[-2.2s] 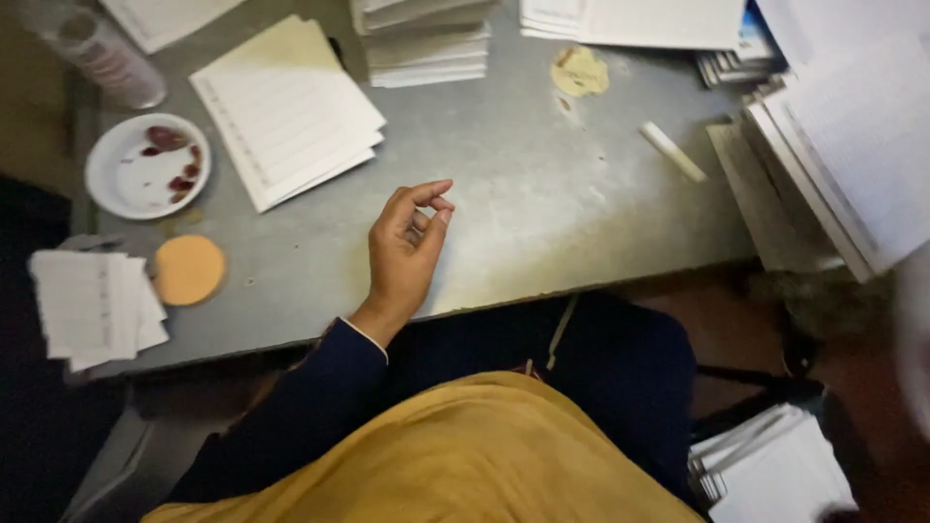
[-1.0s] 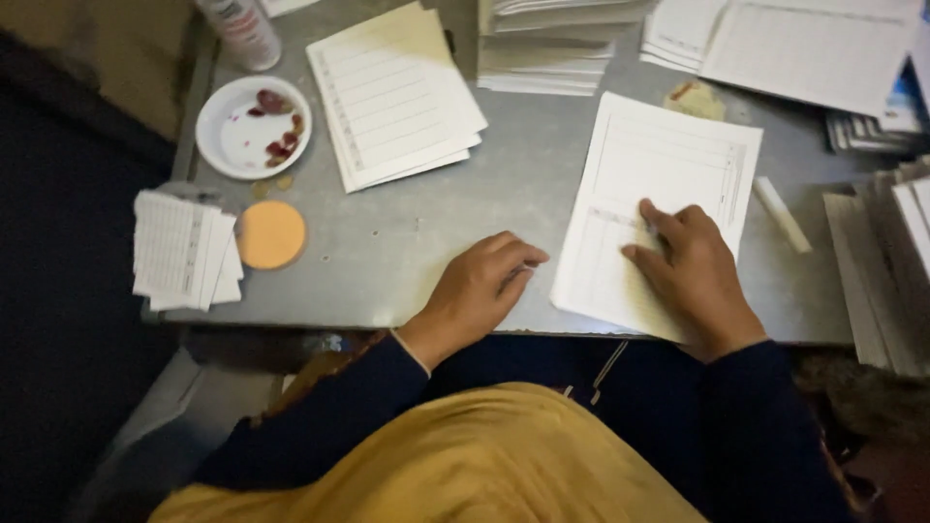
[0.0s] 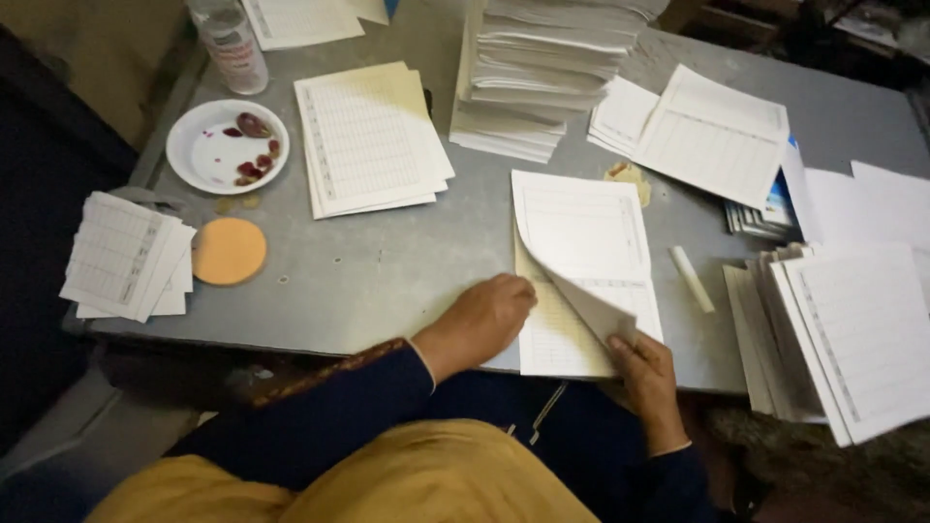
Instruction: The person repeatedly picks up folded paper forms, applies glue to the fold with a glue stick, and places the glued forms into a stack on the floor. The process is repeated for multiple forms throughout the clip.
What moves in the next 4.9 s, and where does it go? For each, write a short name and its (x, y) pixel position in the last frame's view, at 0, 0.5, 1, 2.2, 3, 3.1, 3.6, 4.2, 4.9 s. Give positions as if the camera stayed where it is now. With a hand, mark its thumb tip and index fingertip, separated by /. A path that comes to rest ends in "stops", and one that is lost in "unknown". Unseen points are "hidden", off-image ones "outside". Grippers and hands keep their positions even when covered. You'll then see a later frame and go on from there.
white glue stick: (692, 279) (692, 279) (692, 279) (692, 279) (692, 279) (692, 279) (692, 279) (683, 271) (603, 189)
folded printed paper form: (584, 276) (657, 272) (581, 273) (585, 270) (586, 272) (584, 271) (581, 270) (560, 279) (554, 271)
left hand: (527, 307)/(534, 306) (552, 315)/(571, 277) (523, 258)/(512, 275) (530, 285)/(510, 283) (529, 281)/(511, 276) (529, 282)/(507, 241) (568, 295)/(586, 267) (577, 305)/(587, 263) (582, 308)/(585, 253)
right hand: (612, 342)/(608, 338) (736, 343)/(735, 336) (557, 375)/(549, 330) (556, 388)/(552, 363) (554, 388)/(552, 364) (554, 388)/(551, 364) (555, 390)/(550, 364) (674, 276)/(686, 266) (607, 200)/(607, 193)

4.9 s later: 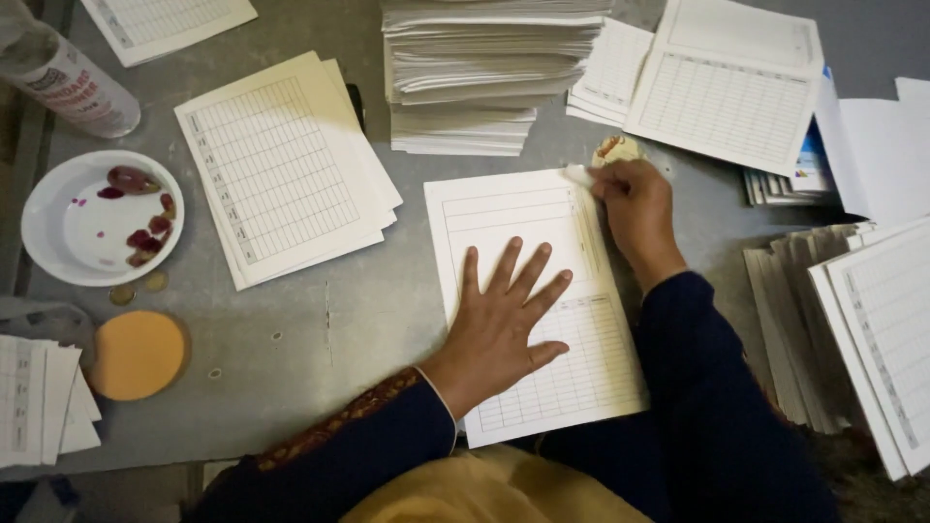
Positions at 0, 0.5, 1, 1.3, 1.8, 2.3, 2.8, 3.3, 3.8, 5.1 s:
white glue stick: (586, 177) (602, 273) (641, 360) (655, 384) (649, 364) (698, 346) (727, 342) stops
folded printed paper form: (533, 302) (534, 294) (533, 289) (536, 289) (536, 290) (536, 296) (556, 332) (554, 340) (531, 340) (529, 306)
left hand: (569, 347)/(568, 275) (569, 339)/(566, 266) (574, 332)/(570, 263) (575, 332)/(571, 264) (576, 334)/(571, 266) (575, 338)/(572, 264) (519, 350)/(530, 292) (489, 364)/(490, 295) (480, 388)/(492, 320) (477, 381)/(478, 304)
right hand: (592, 187)/(592, 178) (611, 270)/(605, 256) (649, 351)/(634, 351) (672, 372)/(654, 379) (660, 368)/(642, 354) (712, 353)/(702, 340) (572, 456)/(561, 434) (584, 461)/(570, 451) (571, 367)/(582, 357) (490, 276)/(502, 269)

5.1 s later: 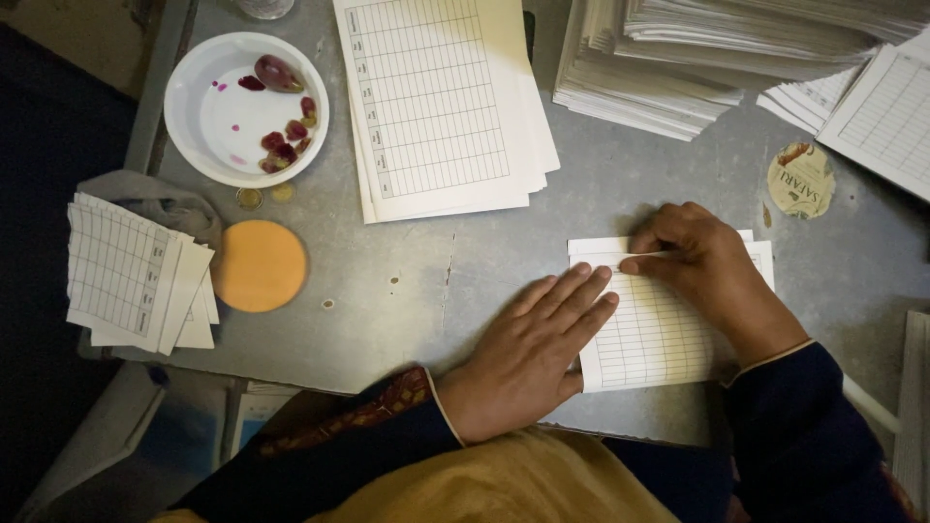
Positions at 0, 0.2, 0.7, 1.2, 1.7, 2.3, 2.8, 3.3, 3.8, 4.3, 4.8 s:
white glue stick: (870, 405) (870, 405) (870, 405) (870, 405) (870, 405) (866, 376) (731, 312) (609, 408) (724, 328) (831, 280) (744, 268)
folded printed paper form: (668, 314) (670, 313) (669, 315) (661, 318) (665, 315) (686, 279) (683, 274) (678, 272) (681, 274) (681, 273) (671, 310)
left hand: (586, 376)/(616, 299) (584, 376)/(616, 298) (582, 377)/(615, 298) (585, 378)/(612, 302) (607, 337)/(633, 309) (668, 322)/(703, 291) (670, 308)/(699, 289) (663, 335)/(696, 286) (645, 377)/(698, 286) (648, 377)/(697, 285) (627, 419)/(685, 326)
right hand: (622, 268)/(640, 264) (622, 267)/(638, 261) (619, 266)/(637, 260) (677, 305)/(673, 300) (690, 310)/(680, 298) (855, 382)/(869, 364) (729, 316)/(732, 303) (624, 408)/(616, 415) (720, 329)/(722, 334) (811, 285)/(824, 282) (738, 263)/(740, 250)

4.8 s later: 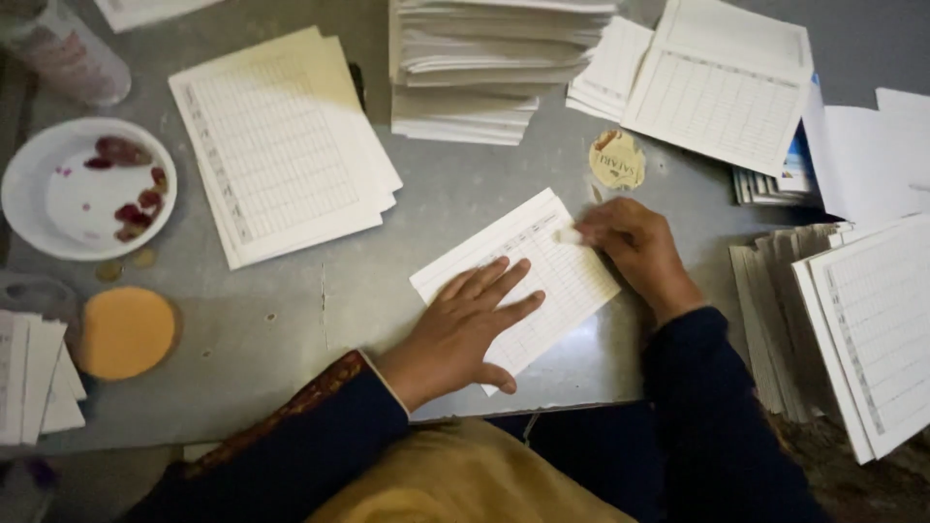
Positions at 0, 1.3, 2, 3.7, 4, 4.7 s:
white glue stick: (573, 235) (662, 220) (682, 244) stops
folded printed paper form: (519, 283) (280, 132) (281, 164) stops
folded printed paper form: hidden hidden hidden hidden (682, 266) (555, 281)
left hand: (511, 390)/(541, 295) (244, 176)/(184, 134) (449, 343)/(478, 313) (452, 348)/(479, 327) (419, 351)/(442, 323) (422, 334)/(445, 310)
right hand: (580, 234)/(579, 223) (673, 235)/(688, 219) (706, 464)/(712, 436) unknown

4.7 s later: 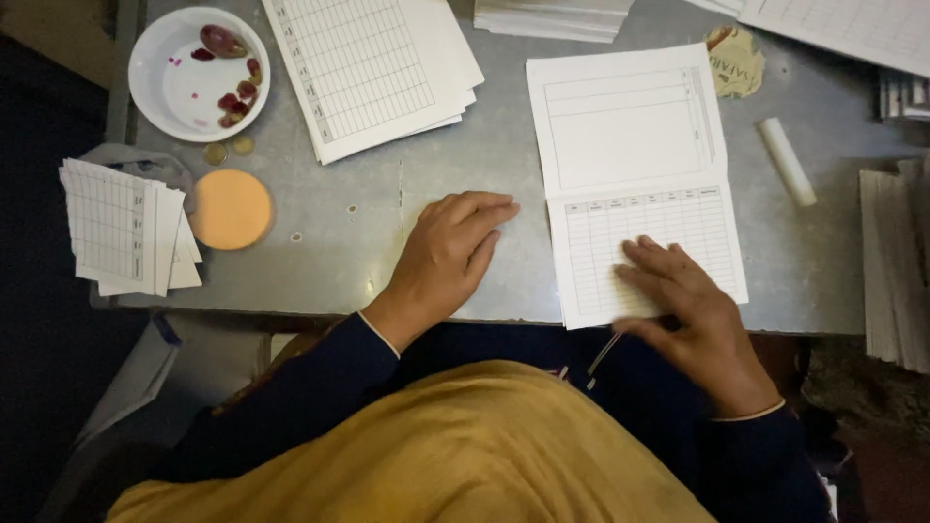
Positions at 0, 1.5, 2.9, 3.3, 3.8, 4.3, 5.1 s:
white glue stick: (788, 161) (788, 161) (788, 161) (788, 161) (788, 161) (788, 161) (677, 101)
folded printed paper form: (635, 189) (645, 198) (631, 186) (625, 190) (626, 189) (616, 201) (605, 205)
left hand: (491, 234)/(516, 209) (563, 241)/(594, 201) (566, 189)/(543, 167) (566, 199)/(537, 97) (626, 243)/(656, 204) (657, 218)/(684, 171) (667, 245)/(652, 153)
right hand: (618, 332)/(617, 270) (704, 316)/(711, 273) (580, 329)/(585, 273) (579, 331)/(584, 274) (580, 329)/(592, 280) (737, 217)/(760, 191) (685, 109)/(689, 101)

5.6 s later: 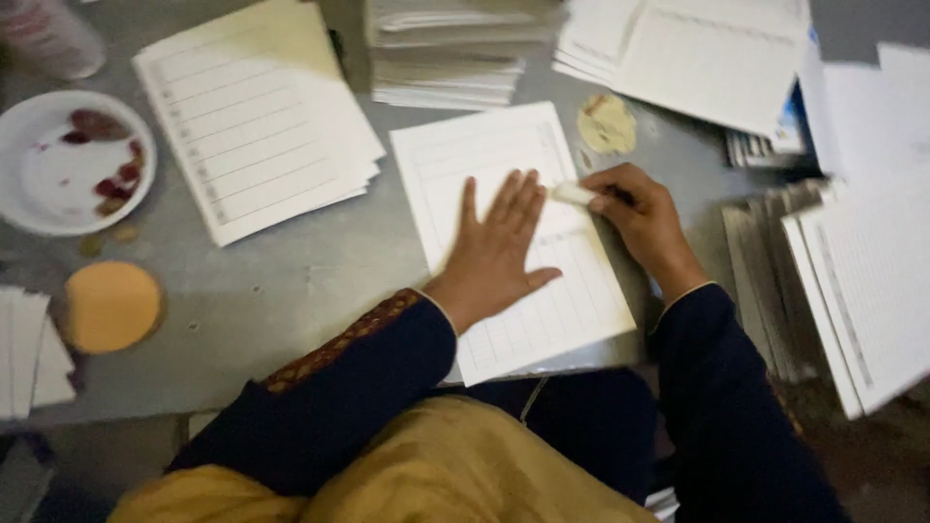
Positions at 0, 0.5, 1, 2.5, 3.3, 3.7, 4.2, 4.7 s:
white glue stick: (577, 195) (618, 310) (695, 306) stops
folded printed paper form: (510, 241) (503, 243) (505, 243) (512, 283) (523, 255) (507, 252) stops
left hand: (561, 278)/(540, 195) (566, 276)/(538, 196) (566, 279)/(540, 198) (449, 301)/(436, 238) (450, 331)/(443, 266) (445, 334)/(443, 264) (443, 330)/(453, 256) (439, 328)/(452, 255)
right hand: (583, 202)/(584, 181) (637, 299)/(617, 300) (701, 316)/(697, 299) (546, 395)/(540, 394) (478, 221)/(489, 219) (462, 224)/(466, 216) stops

